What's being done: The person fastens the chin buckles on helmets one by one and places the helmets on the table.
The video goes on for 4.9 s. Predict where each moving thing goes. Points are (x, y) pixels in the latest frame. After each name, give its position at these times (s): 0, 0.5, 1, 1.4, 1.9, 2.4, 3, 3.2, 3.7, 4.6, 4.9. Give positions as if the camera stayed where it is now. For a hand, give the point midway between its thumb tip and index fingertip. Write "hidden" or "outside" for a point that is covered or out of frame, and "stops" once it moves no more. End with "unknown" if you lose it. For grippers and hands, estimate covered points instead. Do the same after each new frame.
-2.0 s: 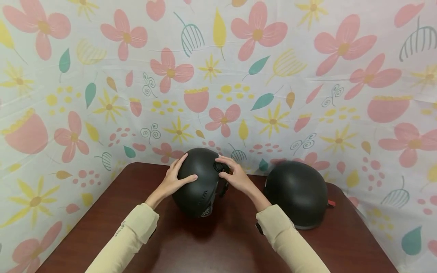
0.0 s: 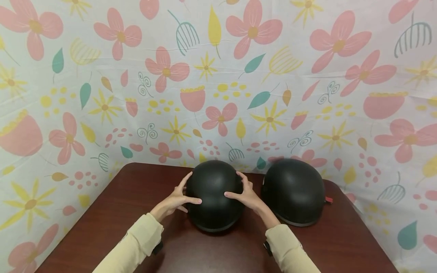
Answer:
left hand: (203, 186) (203, 187) (205, 179) (229, 172) (256, 171) (272, 174) (286, 183) (285, 185) (281, 186) stops
right hand: (239, 182) (237, 184) (257, 178) (279, 172) (305, 167) (318, 170) (321, 175) (320, 176) (319, 178) (320, 186) (321, 187)

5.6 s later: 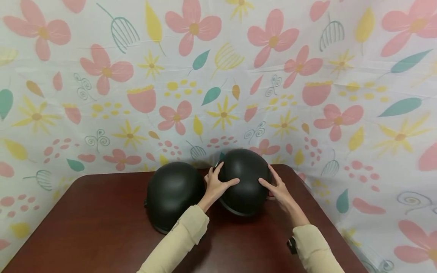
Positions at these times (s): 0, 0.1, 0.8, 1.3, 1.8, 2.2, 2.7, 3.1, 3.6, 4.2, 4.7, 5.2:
black helmet with red buckle: (243, 183) (243, 181) (237, 175) stops
left hand: (237, 169) (237, 168) (236, 159) (237, 160) (241, 164) (237, 166) (229, 168) (229, 169) (229, 167) (232, 168) stops
right hand: (272, 172) (272, 172) (269, 173) (270, 167) (258, 156) (258, 156) (257, 156) (258, 156) (260, 158) (264, 162) stops

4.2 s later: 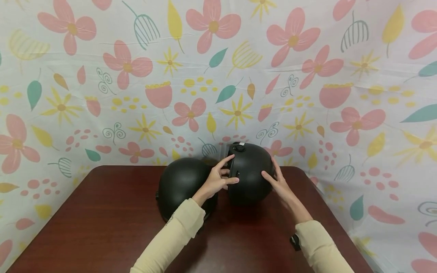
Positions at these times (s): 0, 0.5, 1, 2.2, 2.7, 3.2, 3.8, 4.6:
left hand: (244, 167) (245, 168) (246, 168) (252, 167) (252, 167) (252, 179) (253, 179) (256, 182)

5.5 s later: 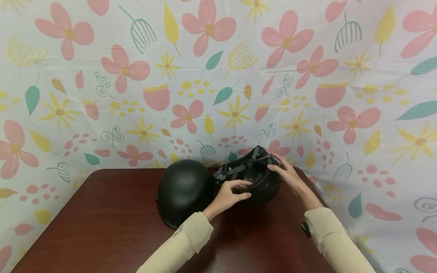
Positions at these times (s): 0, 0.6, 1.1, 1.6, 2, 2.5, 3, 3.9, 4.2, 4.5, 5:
black helmet with red buckle: (253, 177) (249, 177) (253, 179) (254, 179) (254, 178) (254, 179) (254, 179) (260, 179) stops
left hand: (258, 189) (257, 188) (253, 187) (246, 180) (243, 178) (225, 160) (224, 161) (233, 170) (235, 173) (237, 174) (237, 176)
right hand: (279, 158) (282, 164) (285, 172) (286, 173) (285, 170) (277, 151) (243, 148) (238, 164) (236, 166) (236, 167) (238, 170)

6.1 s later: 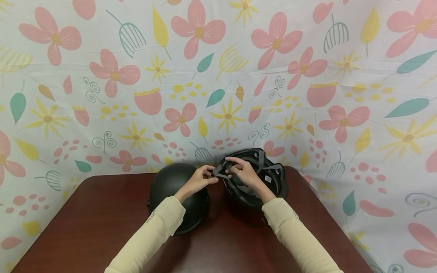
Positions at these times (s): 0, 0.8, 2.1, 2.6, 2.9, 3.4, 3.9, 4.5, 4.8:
left hand: (224, 174) (222, 170) (221, 161) (222, 168) (223, 173) (227, 177) (230, 179) (233, 179) (234, 178)
right hand: (236, 163) (235, 164) (239, 162) (237, 165) (236, 168) (234, 174) stops

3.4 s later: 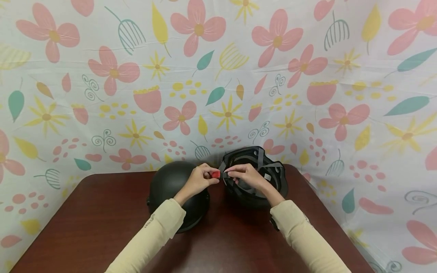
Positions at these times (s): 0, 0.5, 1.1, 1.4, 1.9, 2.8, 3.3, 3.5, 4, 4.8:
left hand: (227, 176) (230, 177) (233, 177) (234, 176) (235, 172) (236, 177) (241, 181) (242, 182) (240, 182) (233, 177)
right hand: (234, 172) (237, 173) (236, 173) (237, 173) (242, 169) (254, 177) (265, 171) (272, 168) (285, 167) (284, 172)

